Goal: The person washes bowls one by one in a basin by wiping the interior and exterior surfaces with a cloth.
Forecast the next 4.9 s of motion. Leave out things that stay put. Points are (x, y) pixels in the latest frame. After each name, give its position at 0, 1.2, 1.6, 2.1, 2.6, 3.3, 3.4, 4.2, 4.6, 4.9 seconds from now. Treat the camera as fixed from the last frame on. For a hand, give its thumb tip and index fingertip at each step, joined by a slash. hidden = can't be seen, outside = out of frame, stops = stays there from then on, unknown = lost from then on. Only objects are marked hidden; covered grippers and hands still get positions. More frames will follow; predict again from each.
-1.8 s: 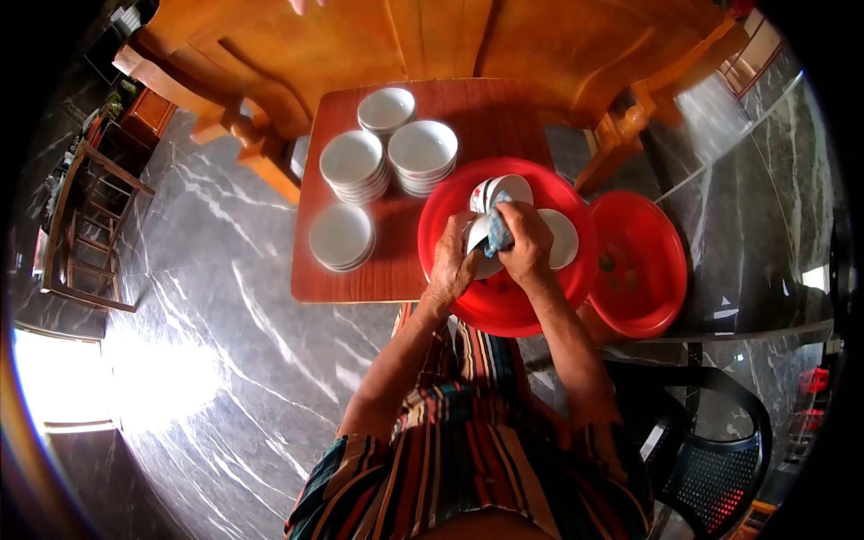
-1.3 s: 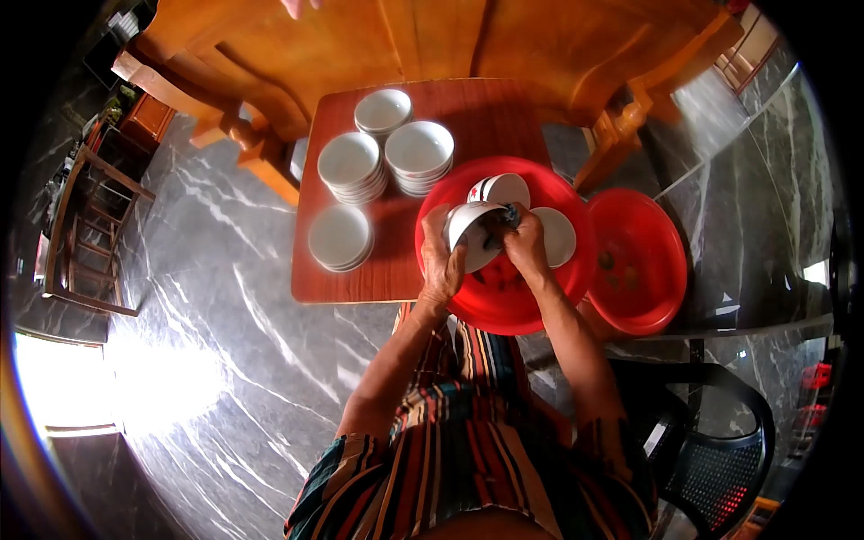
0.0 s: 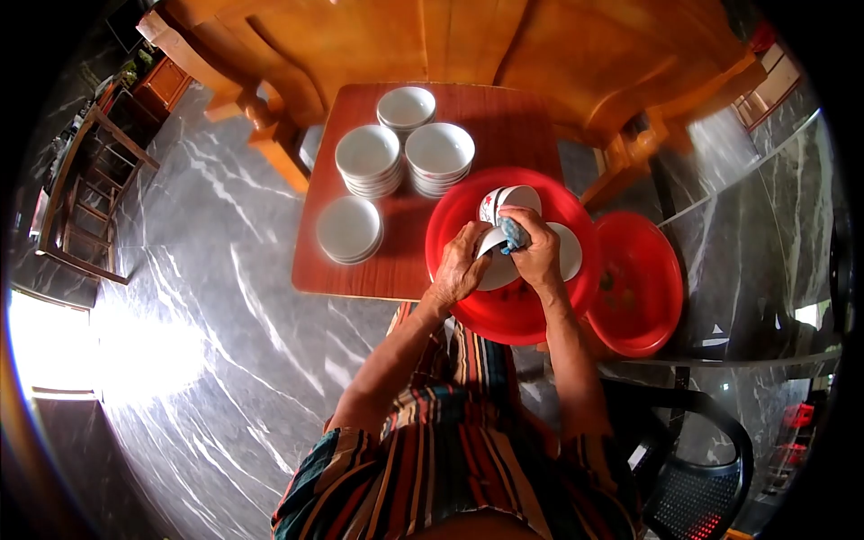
white bowl with red flower pattern: (491, 258) (492, 240) (485, 250) (490, 248) (482, 237) (484, 254) (484, 266) (481, 239) (486, 240) (488, 254)
blue dishcloth: (512, 235) (527, 226) (501, 247) (522, 228) (500, 256) (496, 249) (492, 253) (504, 249) (519, 233) (507, 240)
left hand: (485, 255)/(487, 228) (482, 254)/(469, 215) (484, 256)/(483, 223) (485, 247)/(467, 213) (465, 240)/(453, 209) (484, 253)/(481, 224) (483, 254)/(481, 225) (465, 238)/(449, 211) (471, 245)/(460, 213) (479, 253)/(476, 222)
right hand: (511, 236)/(503, 210) (520, 231)/(525, 215) (514, 238)/(504, 222) (523, 231)/(522, 214) (494, 241)/(490, 232) (511, 241)/(500, 223) (506, 244)/(491, 229) (499, 241)/(497, 232) (510, 235)/(512, 219) (513, 234)/(509, 214)

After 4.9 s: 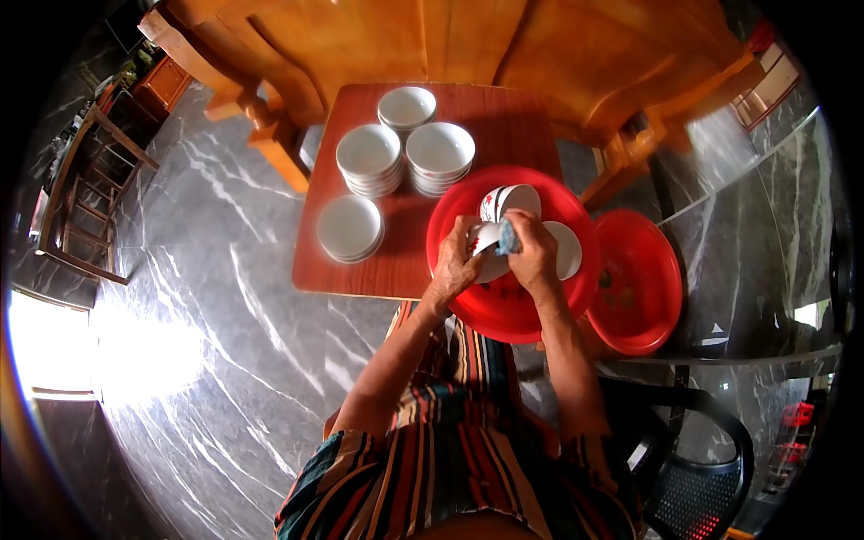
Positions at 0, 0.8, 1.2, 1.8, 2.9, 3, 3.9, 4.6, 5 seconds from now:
white bowl with red flower pattern: (489, 252) (485, 241) (483, 234) (489, 258) (479, 231) (483, 232) (491, 256) (480, 238) (489, 248)
left hand: (480, 251)/(477, 221) (473, 240)/(459, 210) (469, 240)/(458, 210) (481, 253)/(480, 227) (465, 236)/(452, 205) (471, 239)/(458, 207) (481, 251)/(478, 221) (466, 240)/(456, 211) (479, 249)/(472, 217)
right hand: (514, 232)/(510, 213) (507, 239)/(504, 228) (501, 237)/(501, 225) (509, 232)/(504, 215) (496, 242)/(496, 230) (504, 236)/(506, 221) (513, 233)/(516, 212) (500, 244)/(500, 231) (517, 227)/(521, 211)

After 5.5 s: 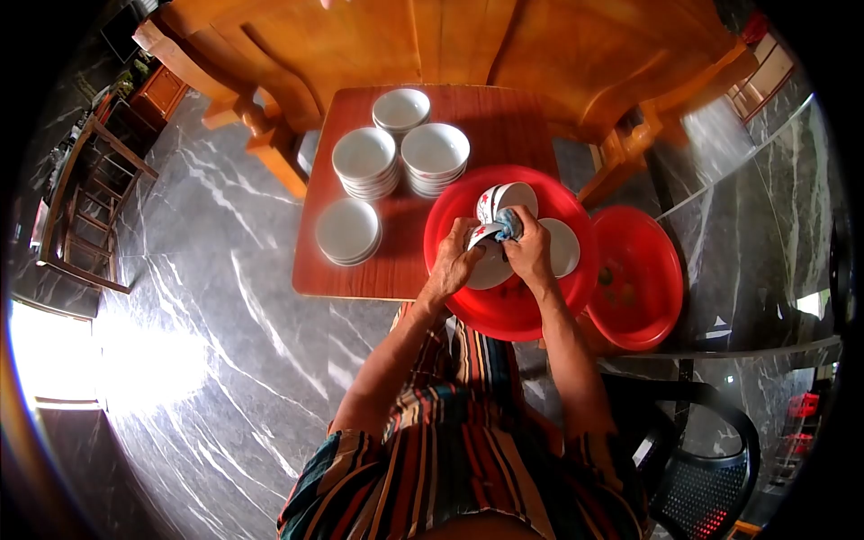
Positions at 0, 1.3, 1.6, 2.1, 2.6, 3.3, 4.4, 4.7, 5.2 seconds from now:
white bowl with red flower pattern: (487, 256) (485, 248) (485, 250) (477, 240) (472, 244) (488, 221) (474, 237) (482, 243) (480, 252)
blue dishcloth: (508, 224) (513, 228) (515, 225) (502, 239) (481, 237) (479, 244) (514, 238) (528, 234) (495, 238)
left hand: (480, 251)/(478, 226) (476, 247)/(470, 218) (475, 247)/(474, 219) (465, 241)/(461, 214) (469, 232)/(468, 219) (448, 215)/(470, 211) (448, 230)/(462, 214) (464, 238)/(471, 230) (468, 247)/(476, 244)
right hand: (509, 231)/(510, 210) (513, 229)/(517, 210) (511, 228)/(519, 208) (500, 236)/(502, 225) (498, 239)/(492, 216) (475, 260)/(477, 226) (516, 238)/(516, 226) (524, 232)/(544, 216) (497, 224)/(498, 201)

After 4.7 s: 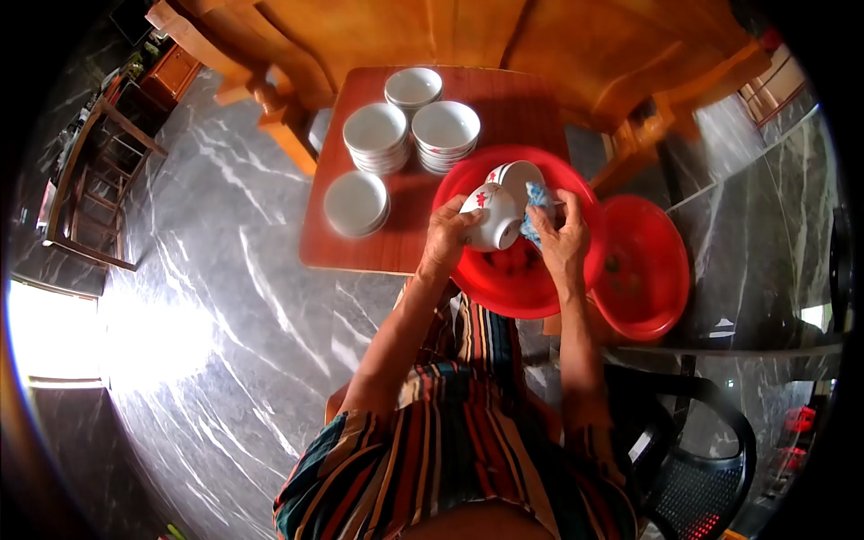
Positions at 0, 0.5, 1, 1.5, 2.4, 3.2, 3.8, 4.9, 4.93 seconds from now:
blue dishcloth: (536, 212) (503, 212) (526, 227) (506, 209) (519, 231) (527, 235) stops
left hand: (472, 212)/(479, 204) (476, 220)/(483, 218) (451, 197)/(461, 203) (469, 207)/(468, 220) (445, 197)/(461, 193) (450, 206)/(457, 209) (450, 207)/(459, 207) (454, 208)/(462, 207) (456, 211)/(462, 206)
right hand: (533, 210)/(553, 195) (505, 198)/(507, 176) (532, 209)/(523, 202) (520, 207)/(511, 192) (530, 204)/(517, 194) stops

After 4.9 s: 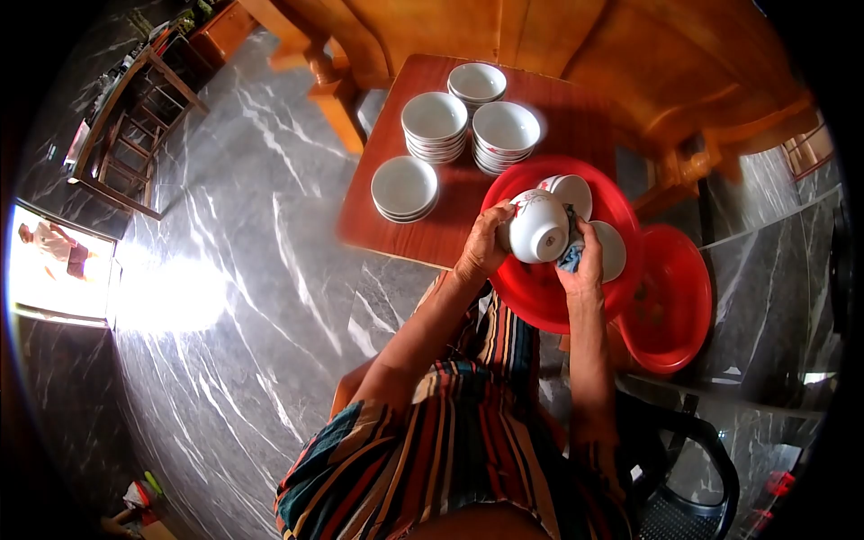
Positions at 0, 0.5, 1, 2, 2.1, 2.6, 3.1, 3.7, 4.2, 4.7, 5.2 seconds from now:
white bowl with red flower pattern: (537, 227) (537, 226) (538, 228) (539, 230) (541, 230) (540, 235) (526, 243) (536, 239) (534, 236) stops
blue dishcloth: (572, 248) (572, 249) (573, 250) (573, 251) (575, 249) (575, 235) (544, 229) (561, 213) (575, 265) (552, 271) (538, 286)
left hand: (510, 214)/(516, 210) (510, 210)/(517, 211) (511, 211)/(517, 214) (516, 221)/(518, 217) (516, 217)/(518, 219) (522, 220)/(523, 228) (525, 222)/(529, 238) (531, 218)/(526, 233) (516, 212)/(515, 229) (514, 207)/(508, 226) (515, 216)/(511, 232)
right hand: (583, 218)/(571, 211) (583, 221)/(573, 212) (583, 221)/(573, 213) (585, 217)/(575, 208) (586, 219)/(575, 210) (586, 219)/(576, 209) (540, 233)/(553, 204) (565, 220)/(573, 198) (584, 244)/(585, 239) (546, 265)/(552, 249) (526, 294)/(528, 265)

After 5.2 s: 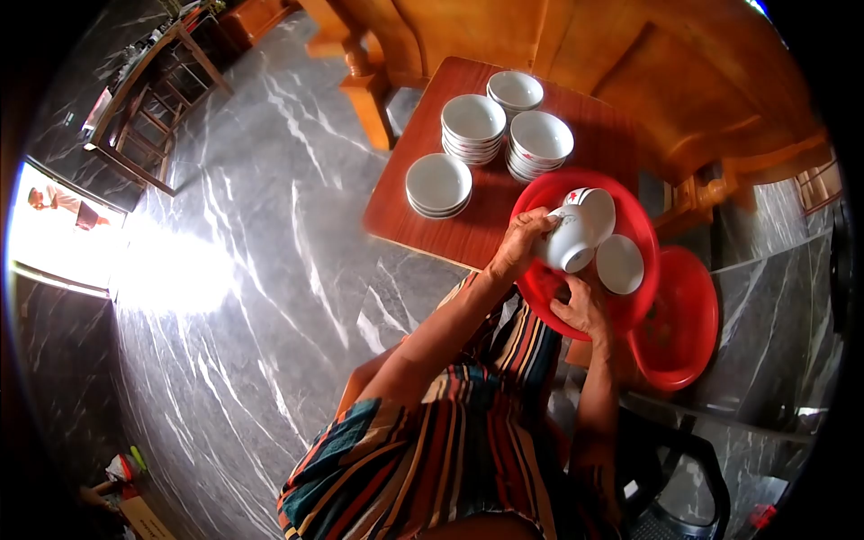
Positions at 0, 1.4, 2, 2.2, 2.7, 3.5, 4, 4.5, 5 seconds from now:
white bowl with red flower pattern: (566, 239) (568, 250) (562, 247) (564, 249) (554, 247) (563, 230) (553, 245) (565, 229) (584, 248)
blue dishcloth: (564, 292) (599, 235) (600, 236) (600, 238) (565, 237) (597, 242) (575, 224) (596, 247) (615, 249)
left hand: (552, 220)/(547, 235) (560, 223)/(553, 236) (555, 222)/(554, 236) (549, 221)/(563, 236) (547, 210)/(567, 227) (549, 205)/(547, 216) (562, 220)/(562, 234) (546, 206)/(548, 216) (570, 228)/(573, 236)
right hand: (552, 298)/(556, 271) (592, 234)/(597, 218) (597, 235)/(598, 221) (594, 240)/(601, 223) (557, 242)/(571, 216) (601, 223)/(594, 209) (573, 226)/(581, 202) (605, 219)/(595, 208) (623, 230)/(617, 226)

